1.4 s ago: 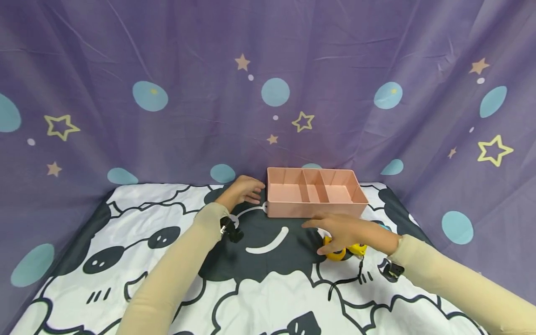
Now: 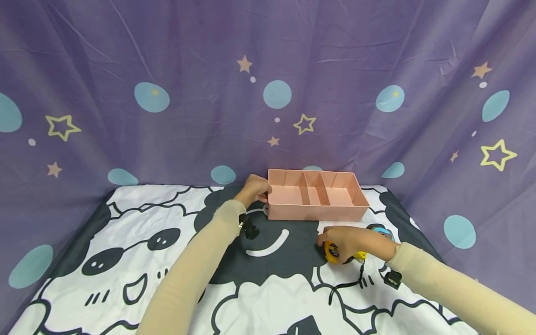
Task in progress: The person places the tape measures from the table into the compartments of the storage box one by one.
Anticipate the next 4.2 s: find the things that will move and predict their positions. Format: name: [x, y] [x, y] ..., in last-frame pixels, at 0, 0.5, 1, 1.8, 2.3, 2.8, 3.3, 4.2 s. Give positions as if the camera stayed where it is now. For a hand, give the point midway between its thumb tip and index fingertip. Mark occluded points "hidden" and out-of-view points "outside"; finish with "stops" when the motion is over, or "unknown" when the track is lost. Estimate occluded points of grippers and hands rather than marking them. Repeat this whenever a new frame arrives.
pink storage box: [316, 195] [309, 195] [292, 195] [274, 200] [270, 204] stops
left hand: [264, 191] [258, 189] [239, 187] [219, 194] [216, 197] [216, 197] stops

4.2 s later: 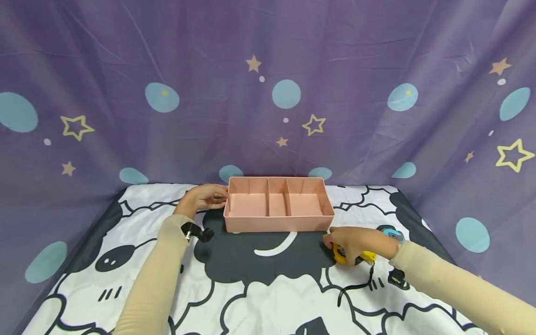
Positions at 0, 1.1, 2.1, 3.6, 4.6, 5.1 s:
small orange-yellow tape measure: [342, 253] [326, 230] [300, 189] [255, 172] [252, 184] [249, 191]
right hand: [335, 259] [319, 235] [292, 193] [247, 177] [241, 187] [239, 192]

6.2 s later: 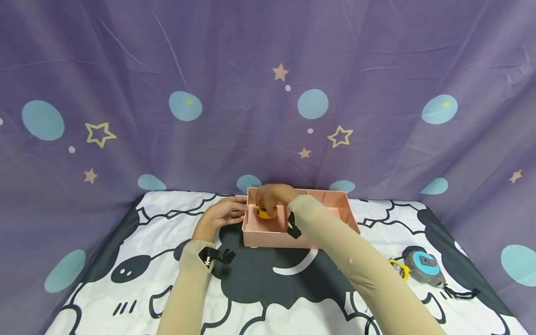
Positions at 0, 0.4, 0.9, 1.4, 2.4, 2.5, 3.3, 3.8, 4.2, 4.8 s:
right hand: [258, 212] [257, 211] [254, 213] [254, 213] [253, 212] [253, 212] [266, 198] [304, 202] [338, 208] [368, 250]

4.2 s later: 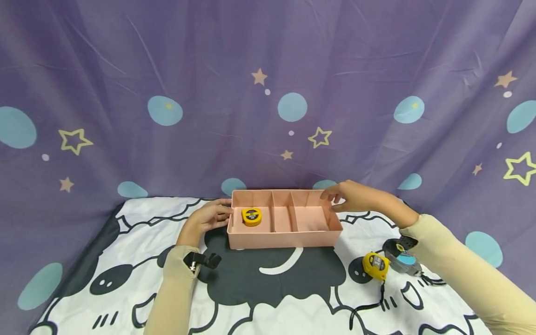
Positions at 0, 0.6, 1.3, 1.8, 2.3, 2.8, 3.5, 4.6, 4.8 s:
yellow tape measure with black strap: [376, 266] [376, 266] [376, 266] [375, 262] [375, 262] [375, 262] [372, 260] [366, 250] [365, 242]
right hand: [319, 206] [350, 246] [359, 264] [360, 266] [362, 267] [362, 268] [360, 265] [357, 258] [357, 251]

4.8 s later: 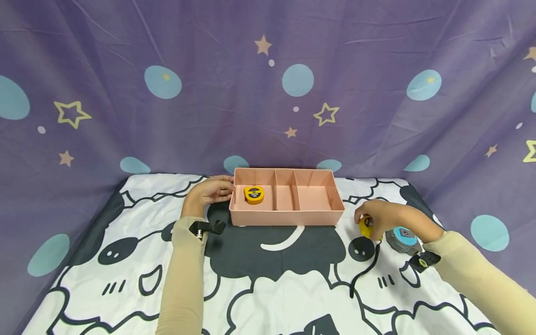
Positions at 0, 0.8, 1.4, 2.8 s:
yellow tape measure with black strap: [368, 226] [359, 198] [342, 180] hidden
right hand: [359, 234] [349, 205] [331, 188] unknown

